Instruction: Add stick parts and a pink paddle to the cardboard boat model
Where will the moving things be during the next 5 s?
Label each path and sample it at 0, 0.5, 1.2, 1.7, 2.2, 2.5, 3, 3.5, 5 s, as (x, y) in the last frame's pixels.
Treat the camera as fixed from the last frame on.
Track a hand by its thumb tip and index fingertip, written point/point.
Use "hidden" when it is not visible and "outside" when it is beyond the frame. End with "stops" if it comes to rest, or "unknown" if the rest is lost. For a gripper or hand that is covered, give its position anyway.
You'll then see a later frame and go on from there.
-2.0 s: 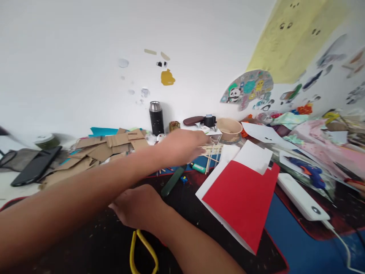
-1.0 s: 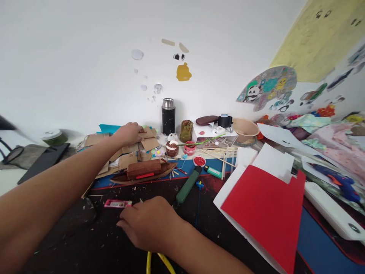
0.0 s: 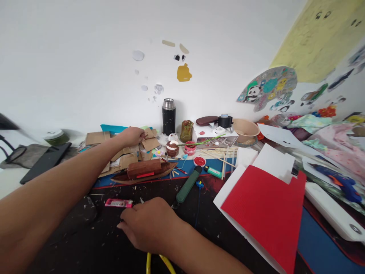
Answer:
left hand: (143, 142)/(143, 137) (143, 144)/(144, 138) (145, 142)/(145, 136) (146, 141)/(145, 136) (145, 140)/(143, 137) (145, 140)/(144, 137) (145, 141)/(144, 136) (144, 140)/(144, 136) (100, 212)/(113, 210)
right hand: (116, 230)/(128, 222) (117, 229)/(128, 222) (117, 229)/(129, 222) (117, 231)/(128, 222) (119, 231)/(129, 222) (118, 232)/(129, 223) (118, 234)/(128, 224) (118, 236)/(128, 224) (131, 199)/(127, 204)

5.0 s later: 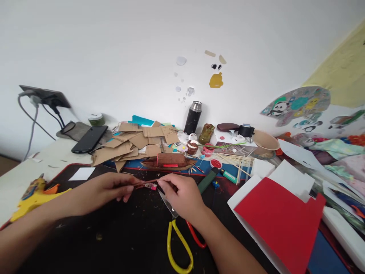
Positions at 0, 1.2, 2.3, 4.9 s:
long thin brown stick: (146, 183) (152, 190) (150, 193) hidden
left hand: (136, 186)/(141, 188) (139, 210)/(137, 212) (145, 202)/(147, 203) (169, 140)/(174, 134)
right hand: (160, 181)/(155, 185) (162, 175)/(167, 187) (154, 184)/(156, 192) (144, 194)/(151, 195)

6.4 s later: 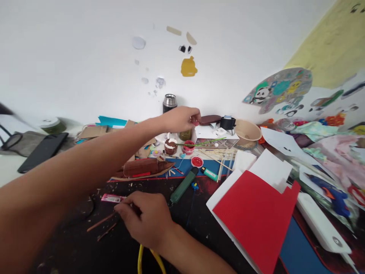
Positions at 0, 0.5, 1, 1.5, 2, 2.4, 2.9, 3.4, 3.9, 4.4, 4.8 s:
long thin brown stick: (104, 221) (120, 198) (123, 197) (124, 196) (122, 192) (120, 202) (130, 200) (130, 204) (127, 208) (115, 236) (113, 201)
small pink oval paddle piece: (194, 120) (101, 175) (105, 198) (103, 203) (100, 199) (106, 204) (104, 199) (107, 200) (106, 215) stops
left hand: (192, 126)/(198, 123) (105, 181)/(111, 172) (106, 200)/(113, 189) (108, 206)/(110, 195) (108, 204)/(109, 192) (113, 210)/(116, 197) (109, 203)/(115, 192) (112, 205)/(119, 194) (114, 215)/(123, 202) (109, 213)/(120, 211) (106, 204)/(107, 206)
right hand: (110, 208)/(116, 209) (132, 184)/(135, 194) (133, 182)/(139, 193) (132, 184)/(136, 189) (125, 190)/(133, 190) (118, 196)/(126, 197) (127, 192)/(132, 196) (126, 196)/(132, 199) (123, 198)/(129, 202) (104, 224)/(116, 227) (121, 195)/(125, 202)

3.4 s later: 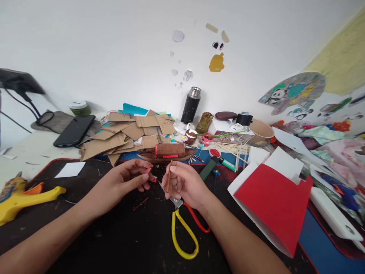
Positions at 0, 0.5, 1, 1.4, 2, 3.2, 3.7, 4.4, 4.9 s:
long thin brown stick: (169, 177) (166, 179) (159, 200) (153, 173) (157, 167) stops
small pink oval paddle piece: (148, 170) (144, 186) stops
left hand: (154, 175)/(152, 170) (149, 188)/(152, 180) (150, 182)/(157, 183) (148, 173)/(144, 178) (147, 169)/(140, 176) (145, 168)/(140, 172) (146, 168)/(140, 174) (146, 178)/(140, 180) (147, 184)/(140, 189)
right hand: (168, 167)/(168, 174) (165, 169)/(165, 176) (152, 187)/(157, 195) (164, 166)/(160, 177) (172, 158)/(169, 168) (171, 158)/(166, 164) (168, 160)/(166, 167) (168, 160)/(168, 167) (166, 162)/(167, 169)

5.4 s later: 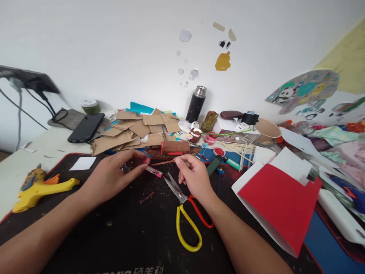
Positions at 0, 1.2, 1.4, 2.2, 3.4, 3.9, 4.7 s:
long thin brown stick: (163, 163) (164, 166) (159, 172) (150, 191) (155, 192) stops
small pink oval paddle piece: (147, 162) (149, 164) (148, 163) (151, 165) (163, 174) (160, 175) (158, 174)
left hand: (149, 164)/(146, 163) (152, 161)/(152, 167) (152, 163)/(150, 168) (154, 168)/(154, 162) (155, 178)/(161, 176) (158, 178)/(157, 171) (159, 175)/(155, 173)
right hand: (173, 157)/(174, 164) (173, 160)/(173, 167) (168, 164)/(168, 171) (160, 183)/(160, 182) (160, 172)/(163, 178) (159, 174)/(162, 179) (161, 171)/(163, 176)

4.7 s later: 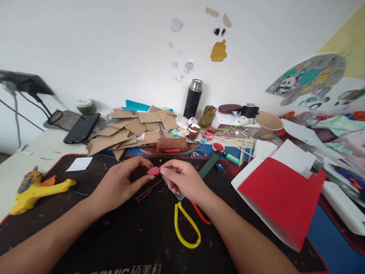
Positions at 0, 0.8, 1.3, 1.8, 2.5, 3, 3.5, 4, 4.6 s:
small pink oval paddle piece: (153, 172) (153, 180) (159, 179) (160, 178) (155, 169) (155, 170) (154, 169) (154, 170) (155, 174)
left hand: (154, 173)/(151, 171) (150, 174)/(160, 177) (155, 181)/(160, 177) (155, 180)/(158, 177) (153, 173)/(150, 168) (154, 174)/(154, 169) (154, 172)/(153, 168) (155, 173)/(154, 170) (155, 177)/(152, 174)
right hand: (157, 168)/(160, 174) (154, 176)/(156, 179) (157, 172)/(161, 178) (155, 169)/(162, 177) stops

